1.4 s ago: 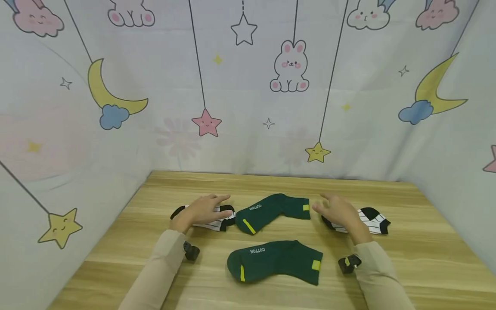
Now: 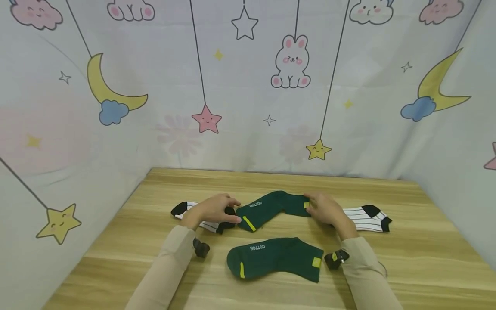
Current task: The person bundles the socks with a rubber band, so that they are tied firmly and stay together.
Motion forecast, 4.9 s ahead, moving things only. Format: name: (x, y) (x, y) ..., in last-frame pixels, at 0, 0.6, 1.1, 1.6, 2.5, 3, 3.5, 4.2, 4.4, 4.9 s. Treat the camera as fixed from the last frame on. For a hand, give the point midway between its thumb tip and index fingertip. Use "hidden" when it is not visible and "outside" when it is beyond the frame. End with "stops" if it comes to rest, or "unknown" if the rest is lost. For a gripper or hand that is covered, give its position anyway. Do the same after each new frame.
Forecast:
dark green sock with yellow marks: (273, 205) (272, 206) (272, 210) (273, 212) (275, 214) (275, 212) (276, 212) (277, 216) (277, 217) (279, 223)
left hand: (236, 211) (236, 217) (233, 217) (235, 212) (233, 207) (232, 204) (235, 201) (236, 200) (236, 202) (236, 208)
right hand: (300, 200) (299, 207) (300, 212) (304, 209) (306, 205) (305, 204) (308, 201) (310, 205) (312, 208) (314, 213)

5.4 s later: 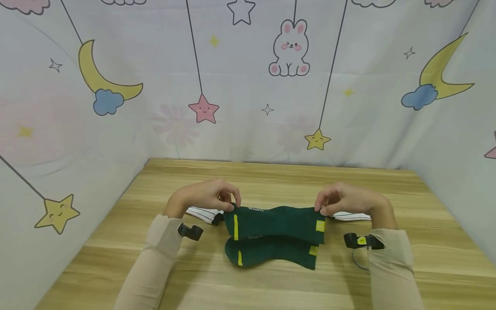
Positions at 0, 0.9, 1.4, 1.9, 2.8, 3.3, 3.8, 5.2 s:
dark green sock with yellow marks: (276, 221) (275, 233) (274, 238) (273, 239) (273, 240) (274, 236) (275, 231) (274, 223)
dark green sock with yellow marks: (273, 249) (273, 249) (273, 249) (273, 249) (272, 256) (273, 252) (274, 246) (274, 237)
left hand: (232, 207) (228, 218) (227, 223) (225, 227) (223, 231) (224, 228) (226, 224) (228, 213)
right hand: (313, 211) (313, 222) (311, 226) (310, 231) (308, 233) (309, 230) (309, 225) (306, 217)

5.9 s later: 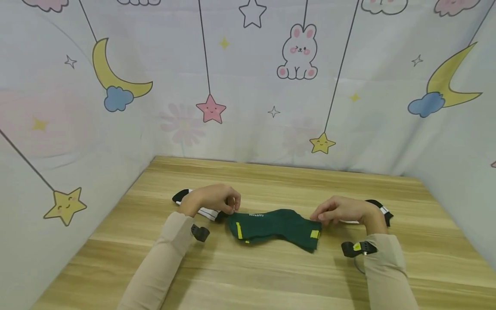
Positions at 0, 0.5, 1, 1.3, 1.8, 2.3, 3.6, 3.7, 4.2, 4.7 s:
dark green sock with yellow marks: (277, 224) (267, 220) stops
left hand: (230, 211) (231, 209) (234, 204) (229, 199) (222, 192) (213, 187) (194, 184) (193, 185) (190, 189) (186, 193)
right hand: (309, 217) (308, 213) (304, 210) (300, 204) (295, 200) (288, 196) (260, 192) (258, 194) (251, 198) (242, 201)

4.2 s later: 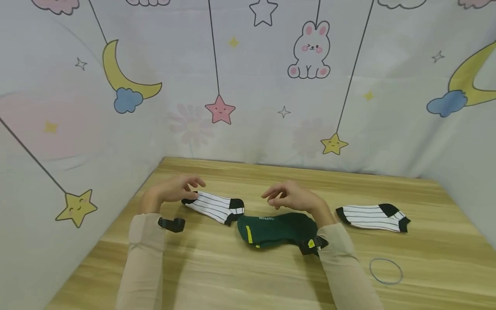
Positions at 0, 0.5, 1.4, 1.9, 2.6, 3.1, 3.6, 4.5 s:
white striped sock with black heel and toe: (213, 206) (213, 206) (213, 206) (212, 211) (215, 214) (215, 210) (220, 202) (225, 197)
left hand: (199, 191) (195, 195) (191, 201) (191, 204) (194, 201) (196, 197) (198, 191) (201, 187)
right hand: (261, 200) (252, 203) (240, 218) (237, 219) (239, 214) (240, 208) (243, 202) (250, 197)

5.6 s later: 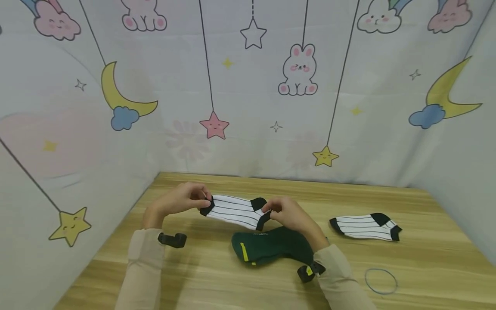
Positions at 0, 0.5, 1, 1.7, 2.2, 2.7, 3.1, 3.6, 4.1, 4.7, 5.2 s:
white striped sock with black heel and toe: (235, 211) (242, 214) (250, 216) (265, 219) (273, 222) (279, 224) (283, 228) (286, 232) (290, 238) stops
left hand: (207, 202) (213, 204) (219, 207) (230, 214) (237, 218) (243, 222) (245, 224) (249, 228) (253, 232) stops
right hand: (263, 212) (270, 212) (276, 211) (290, 212) (299, 214) (308, 215) (312, 219) (314, 222) (318, 228) (319, 232) (318, 235)

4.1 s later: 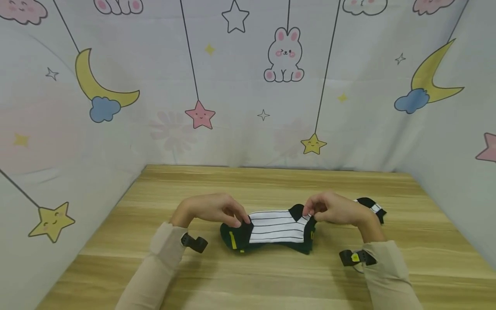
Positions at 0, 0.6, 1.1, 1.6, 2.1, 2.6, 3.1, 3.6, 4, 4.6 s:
left hand: (240, 222) (242, 222) (243, 224) (241, 229) (241, 229) (241, 229) (241, 229) (243, 225) (248, 221) (262, 216)
right hand: (305, 216) (306, 220) (305, 223) (305, 228) (304, 230) (304, 229) (305, 230) (307, 228) (309, 223) (317, 216)

